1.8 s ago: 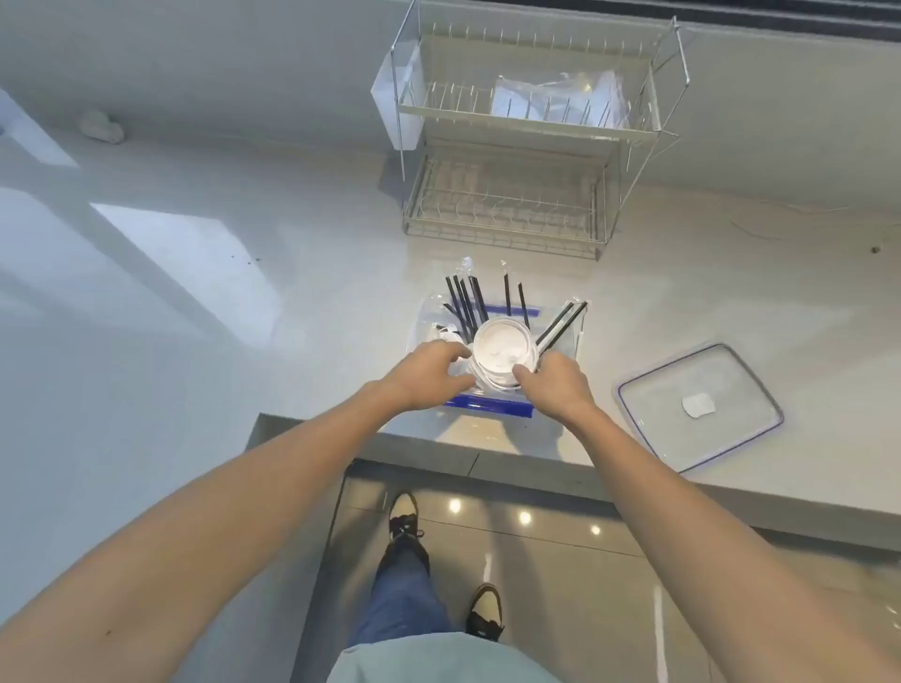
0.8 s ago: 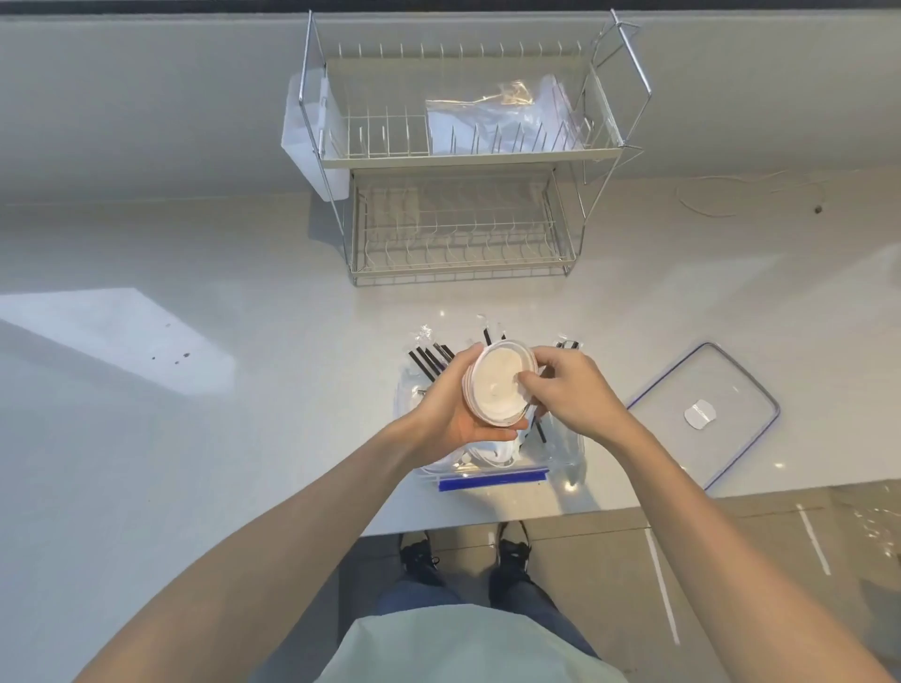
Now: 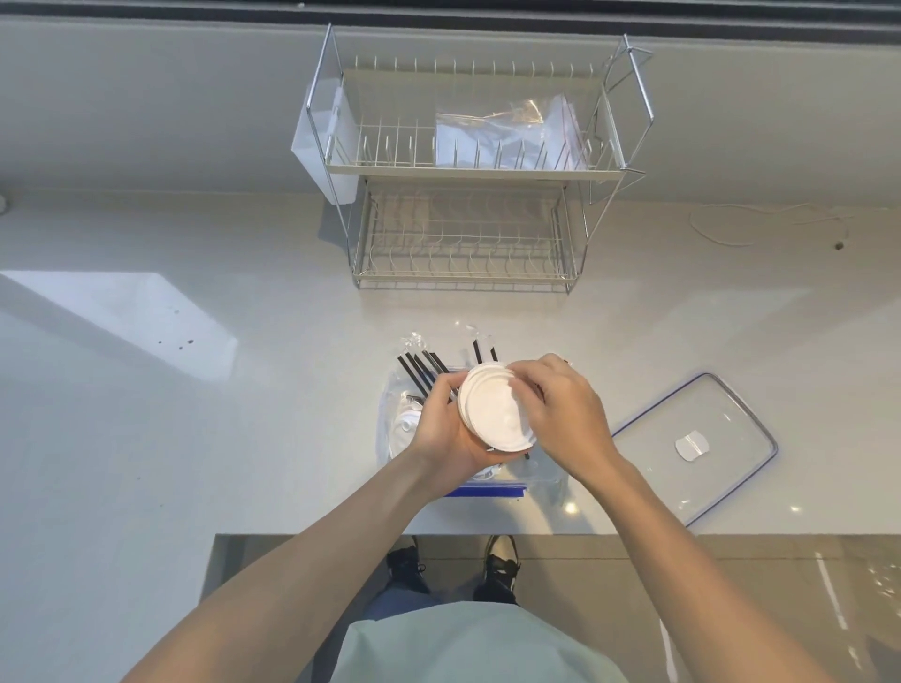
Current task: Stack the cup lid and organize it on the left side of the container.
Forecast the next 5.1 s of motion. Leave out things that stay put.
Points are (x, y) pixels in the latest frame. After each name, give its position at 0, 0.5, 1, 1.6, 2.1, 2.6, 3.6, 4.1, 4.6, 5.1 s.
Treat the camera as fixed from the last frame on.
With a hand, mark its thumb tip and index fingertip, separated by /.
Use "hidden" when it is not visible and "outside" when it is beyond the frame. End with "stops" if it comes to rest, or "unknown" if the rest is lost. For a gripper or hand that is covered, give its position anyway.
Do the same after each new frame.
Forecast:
stack of white cup lids: (498, 407) (492, 408) (486, 409) (489, 415) (483, 413) (424, 383) (293, 380) (289, 374) (302, 381) (299, 402)
left hand: (475, 379)/(518, 384) (483, 376)/(515, 386) (475, 401)/(494, 395) (488, 416)/(484, 391) (484, 423)/(479, 394) (434, 389)/(431, 365) (263, 380)/(280, 383) (260, 377)/(294, 366) (273, 372)/(312, 365) (266, 391)/(298, 400)
right hand: (518, 380)/(507, 372) (513, 378)/(513, 372) (523, 387)/(507, 399) (514, 400)/(512, 406) (508, 404)/(510, 403) (430, 376)/(449, 381) (312, 362)/(306, 346) (277, 415)/(298, 341) (282, 421)/(320, 354) (323, 374)/(328, 383)

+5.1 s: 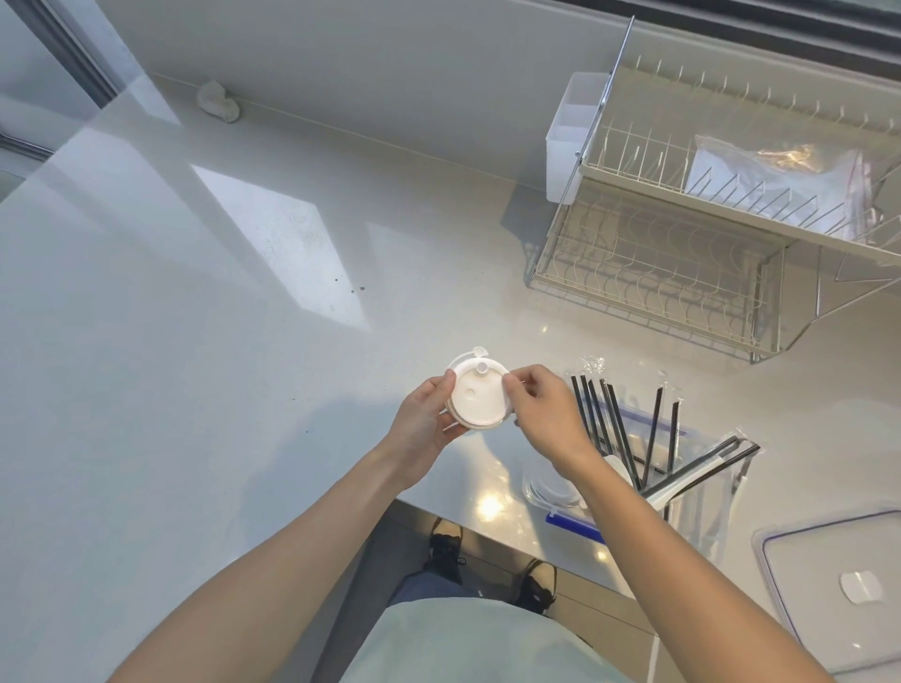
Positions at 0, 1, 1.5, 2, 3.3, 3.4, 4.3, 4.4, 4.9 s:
stack of white cup lids: (479, 391) (445, 402) (445, 402) (445, 402) hidden hidden hidden hidden hidden
white cup lid: hidden hidden (573, 455) (538, 399) (458, 402) stops
white cup lid: hidden hidden hidden (563, 470) (563, 470) (563, 470) (576, 399) (558, 399) (524, 397)
white cup lid: hidden hidden hidden (611, 492) (611, 492) (611, 492) (564, 470) (558, 467) (577, 447)
left hand: (454, 371)/(470, 387) (524, 407)/(516, 389) (556, 464)/(566, 426) (530, 386)/(515, 368) (539, 394)/(534, 387) (586, 430)/(583, 421) (571, 405)/(565, 410) (554, 405)/(554, 407) (520, 403)/(521, 407)
right hand: (511, 373)/(507, 381) (555, 400)/(565, 391) (581, 468)/(589, 465) (557, 396)/(560, 379) (589, 398)/(585, 403) (631, 435)/(628, 441) (603, 493)/(582, 465) (595, 498)/(565, 459) (590, 465)/(590, 456)

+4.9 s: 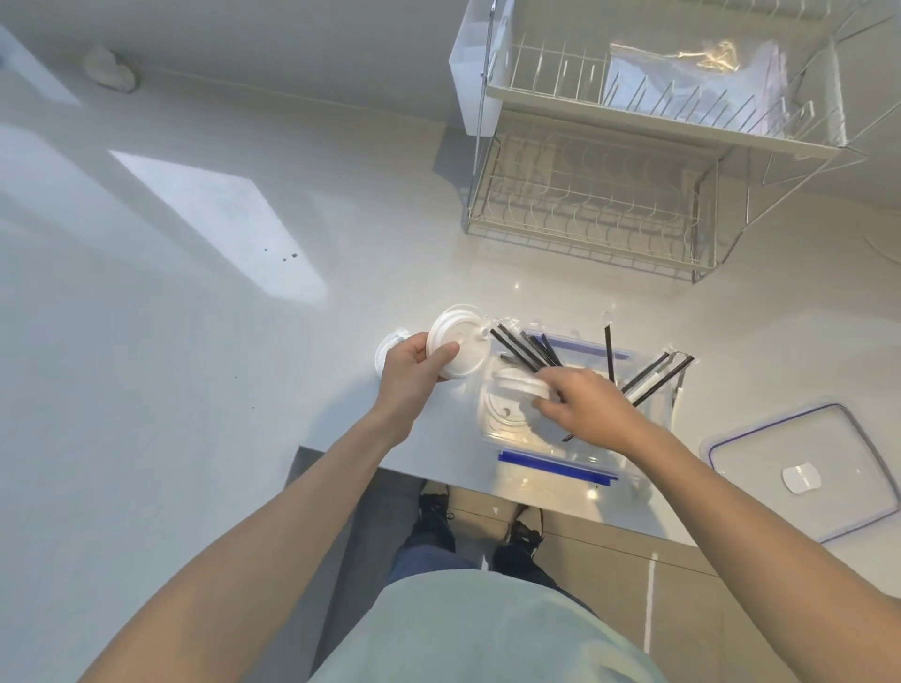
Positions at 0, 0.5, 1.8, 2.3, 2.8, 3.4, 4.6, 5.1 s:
white cup lid: (459, 341) (505, 365) hidden hidden hidden hidden hidden hidden
white cup lid: (522, 384) (531, 355) (459, 368) (399, 347) (401, 358) (414, 361) (414, 361) hidden
white cup lid: (508, 407) (508, 407) (508, 407) (508, 407) (508, 407) (526, 397) (467, 324) (403, 346)
left hand: (455, 347)/(457, 351) (503, 342)/(515, 350) (453, 354)/(465, 357) (386, 349)/(376, 349) (394, 361)/(378, 354) (501, 375)/(514, 366) (452, 321)/(448, 305) (386, 344)/(377, 332)
right hand: (533, 399)/(533, 391) (537, 356)/(550, 332) (467, 350)/(488, 354) (423, 330)/(422, 330) (429, 340)/(427, 340) (540, 402)/(545, 416) (482, 312)/(485, 310) (427, 340)/(439, 362)

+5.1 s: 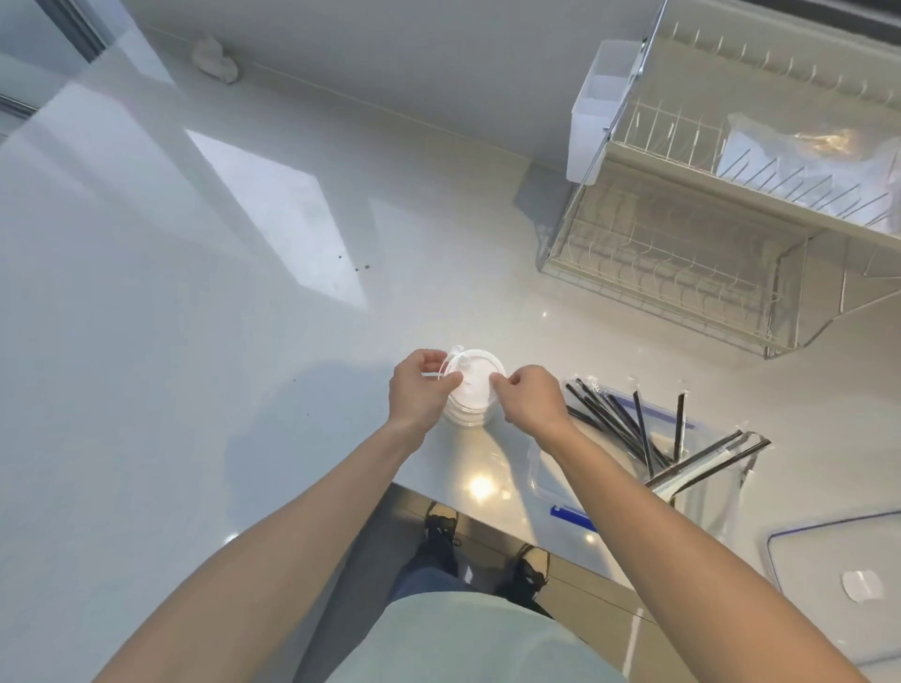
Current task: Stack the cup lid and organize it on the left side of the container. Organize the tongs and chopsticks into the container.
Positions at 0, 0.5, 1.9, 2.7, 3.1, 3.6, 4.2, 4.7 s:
white kitchen tongs: (708, 470) (708, 470) (708, 470) (713, 475) (721, 474) (779, 470) outside (870, 592)
left hand: (457, 375)/(448, 361) (461, 381)/(457, 367) (507, 362)/(501, 335) (683, 511)/(667, 488) (690, 508)/(671, 488) (736, 493)/(719, 478) (864, 600)/(871, 565) (856, 561)/(860, 544)
right hand: (499, 378)/(510, 404) (501, 392)/(498, 401) (548, 382)/(549, 381) (740, 506)/(749, 504) (746, 504)/(748, 493) (823, 479)/(819, 481) outside outside

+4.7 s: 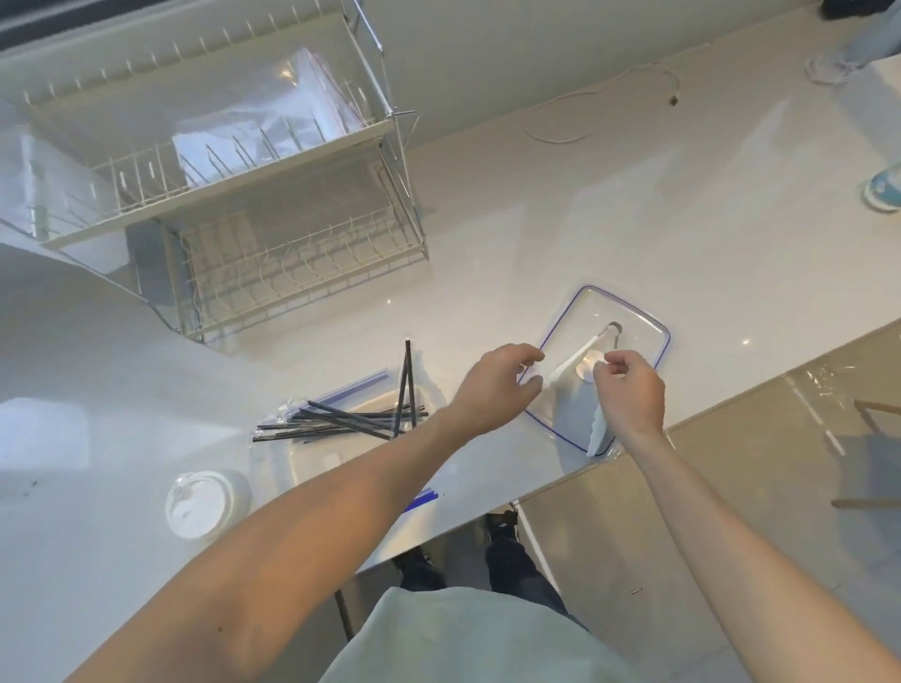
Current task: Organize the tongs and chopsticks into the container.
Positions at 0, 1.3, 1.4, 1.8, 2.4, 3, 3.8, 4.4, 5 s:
bunch of black chopsticks: (349, 420) (350, 458) (354, 453) (364, 454) (357, 468) (363, 482) (364, 490) stops
left hand: (533, 378)/(536, 359) (351, 507)/(346, 455) (321, 500)/(339, 446) (348, 468)/(349, 429) (338, 480)/(329, 425) (339, 506)/(341, 459) (333, 500)/(341, 472) (331, 488)/(335, 459) (325, 484)/(338, 463)
right hand: (603, 365)/(603, 357) (386, 451)/(370, 426) (386, 445)/(378, 430) (389, 455)/(377, 424) (402, 443)/(392, 435) (382, 469)/(374, 439) (406, 456)/(402, 461) (401, 436)/(397, 435) (400, 446)/(398, 452)

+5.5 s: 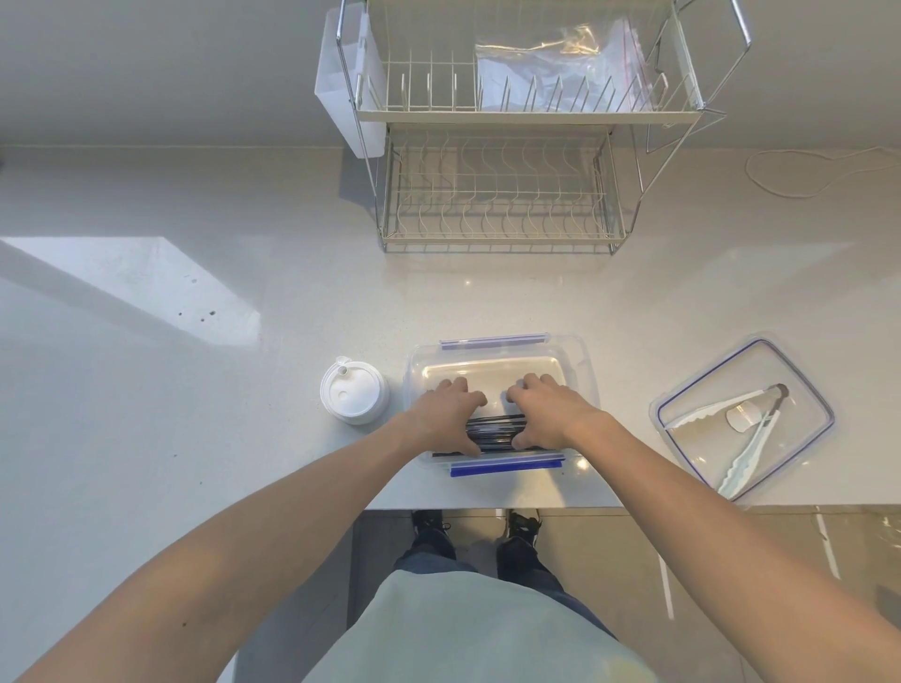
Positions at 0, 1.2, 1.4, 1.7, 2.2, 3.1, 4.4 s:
white kitchen tongs: (738, 427) (738, 427) (738, 427) (738, 427) (739, 429) (649, 367) (493, 395)
left hand: (483, 448)/(483, 397) (473, 436)/(468, 418) (472, 431)/(459, 417) (583, 404)/(576, 382) (752, 485)/(716, 397) (627, 388)/(650, 347) (482, 414)/(472, 366)
right hand: (514, 440)/(510, 397) (518, 432)/(522, 407) (517, 418)/(518, 391) (623, 370)/(622, 349) (782, 458)/(752, 388) (699, 386)/(698, 356) (508, 412)/(507, 371)

